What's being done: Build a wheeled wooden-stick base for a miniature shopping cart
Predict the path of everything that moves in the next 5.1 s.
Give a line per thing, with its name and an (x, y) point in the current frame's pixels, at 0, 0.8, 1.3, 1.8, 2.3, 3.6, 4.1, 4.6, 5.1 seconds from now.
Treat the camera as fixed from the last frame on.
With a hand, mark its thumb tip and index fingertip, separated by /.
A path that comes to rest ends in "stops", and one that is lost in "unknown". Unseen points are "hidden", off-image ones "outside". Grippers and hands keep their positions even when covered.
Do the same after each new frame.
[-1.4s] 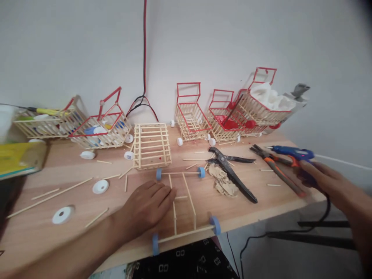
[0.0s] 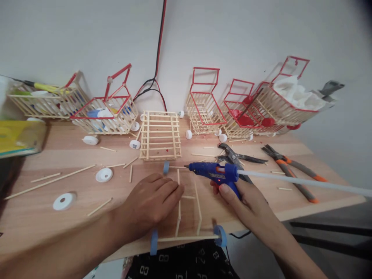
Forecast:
blue hot glue gun: (220, 174) (215, 172) (214, 172) (214, 172) (215, 172) (234, 173) (230, 174) stops
right hand: (220, 187)/(214, 187) (216, 185)/(213, 188) (213, 184)/(215, 193) (213, 184)/(211, 187) (214, 185)/(213, 185) (234, 186)/(238, 200) (232, 187)/(240, 204) (229, 186)/(234, 200) (229, 187)/(228, 193)

